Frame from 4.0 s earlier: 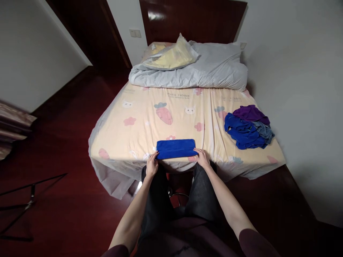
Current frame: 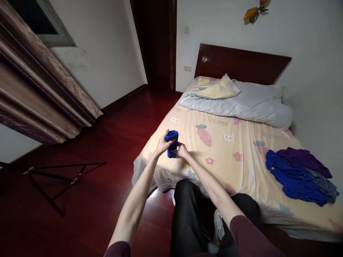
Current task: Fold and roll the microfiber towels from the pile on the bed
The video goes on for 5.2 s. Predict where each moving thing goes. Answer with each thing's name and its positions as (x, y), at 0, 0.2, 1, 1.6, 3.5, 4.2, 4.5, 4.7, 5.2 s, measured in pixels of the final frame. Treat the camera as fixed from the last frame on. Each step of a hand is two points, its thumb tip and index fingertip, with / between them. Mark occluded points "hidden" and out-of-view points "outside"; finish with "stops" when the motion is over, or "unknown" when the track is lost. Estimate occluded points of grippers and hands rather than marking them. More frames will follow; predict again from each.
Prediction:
purple microfiber towel: (304, 159) (304, 159) (304, 159) (304, 159) outside (300, 221) (278, 226) (292, 235) (296, 253)
left hand: (174, 140)/(172, 135) (174, 141)/(172, 136) (173, 144)/(166, 130) (172, 149)/(160, 135) (201, 213)/(201, 208) outside/(278, 240) outside/(302, 238) (305, 245)/(308, 235) (279, 238)/(294, 237)
right hand: (172, 151)/(172, 144) (172, 151)/(172, 145) (170, 151)/(172, 141) (171, 154)/(182, 139) outside outside (336, 230)/(311, 207) (339, 248)/(309, 213) (321, 245)/(322, 250)

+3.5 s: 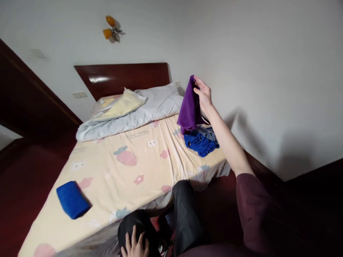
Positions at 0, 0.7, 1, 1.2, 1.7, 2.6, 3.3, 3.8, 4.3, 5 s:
purple microfiber towel: (189, 109) (127, 207) outside outside outside outside outside (107, 254) outside (105, 229)
left hand: (144, 240)/(146, 234) (134, 253)/(135, 235) (140, 237)/(124, 228) (128, 231)/(111, 231) (119, 241)/(127, 229) outside/(128, 243) outside unknown
right hand: (192, 86)/(191, 76) (107, 166)/(118, 156) (97, 223)/(116, 200) (105, 232)/(117, 207) (138, 219)/(145, 219) (155, 219)/(154, 226) (186, 182)/(181, 184) (198, 166)/(197, 170) (203, 159)/(204, 157) (205, 149)/(206, 148)

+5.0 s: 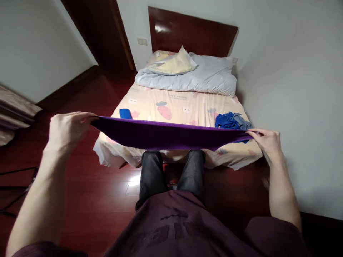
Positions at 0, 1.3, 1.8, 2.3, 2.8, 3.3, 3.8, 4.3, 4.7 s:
purple microfiber towel: (169, 136) (179, 108) (174, 128) (175, 131) (173, 132) (173, 132) (178, 132) stops
left hand: (93, 117)/(98, 117) (125, 102)/(126, 102) (136, 142)/(139, 142) (136, 145)/(140, 145) (163, 136)/(162, 131) (162, 135)/(162, 131) (161, 135)/(161, 131) (144, 115)/(146, 116) (143, 114)/(143, 115)

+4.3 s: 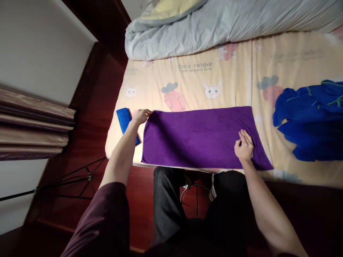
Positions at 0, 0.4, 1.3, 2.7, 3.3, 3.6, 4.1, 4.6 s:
purple microfiber towel: (199, 138) (199, 137) (199, 136) (185, 137) (187, 137) (186, 137) (184, 136) (192, 136)
left hand: (148, 114)/(152, 113) (147, 111)/(148, 111) (162, 124)/(158, 116) stops
right hand: (239, 140)/(238, 131) (240, 140)/(238, 131) (239, 140)/(237, 131) (172, 130)/(171, 122) (242, 113)/(246, 105) (247, 105)/(249, 104) (234, 129)/(236, 119) (247, 154)/(250, 142)

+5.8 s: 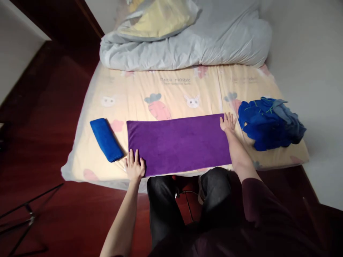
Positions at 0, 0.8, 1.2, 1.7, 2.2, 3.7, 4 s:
purple microfiber towel: (181, 145) (184, 149) (184, 149) (183, 147) (183, 148) (158, 202) hidden
left hand: (142, 158)/(137, 150) (181, 207)/(184, 196) (195, 183)/(193, 177) (190, 171)/(190, 172) (187, 171)/(189, 170) unknown
right hand: (221, 118)/(225, 113) (209, 168)/(209, 165) (182, 140)/(179, 141) (180, 120)/(179, 118) (180, 116)/(179, 116) unknown

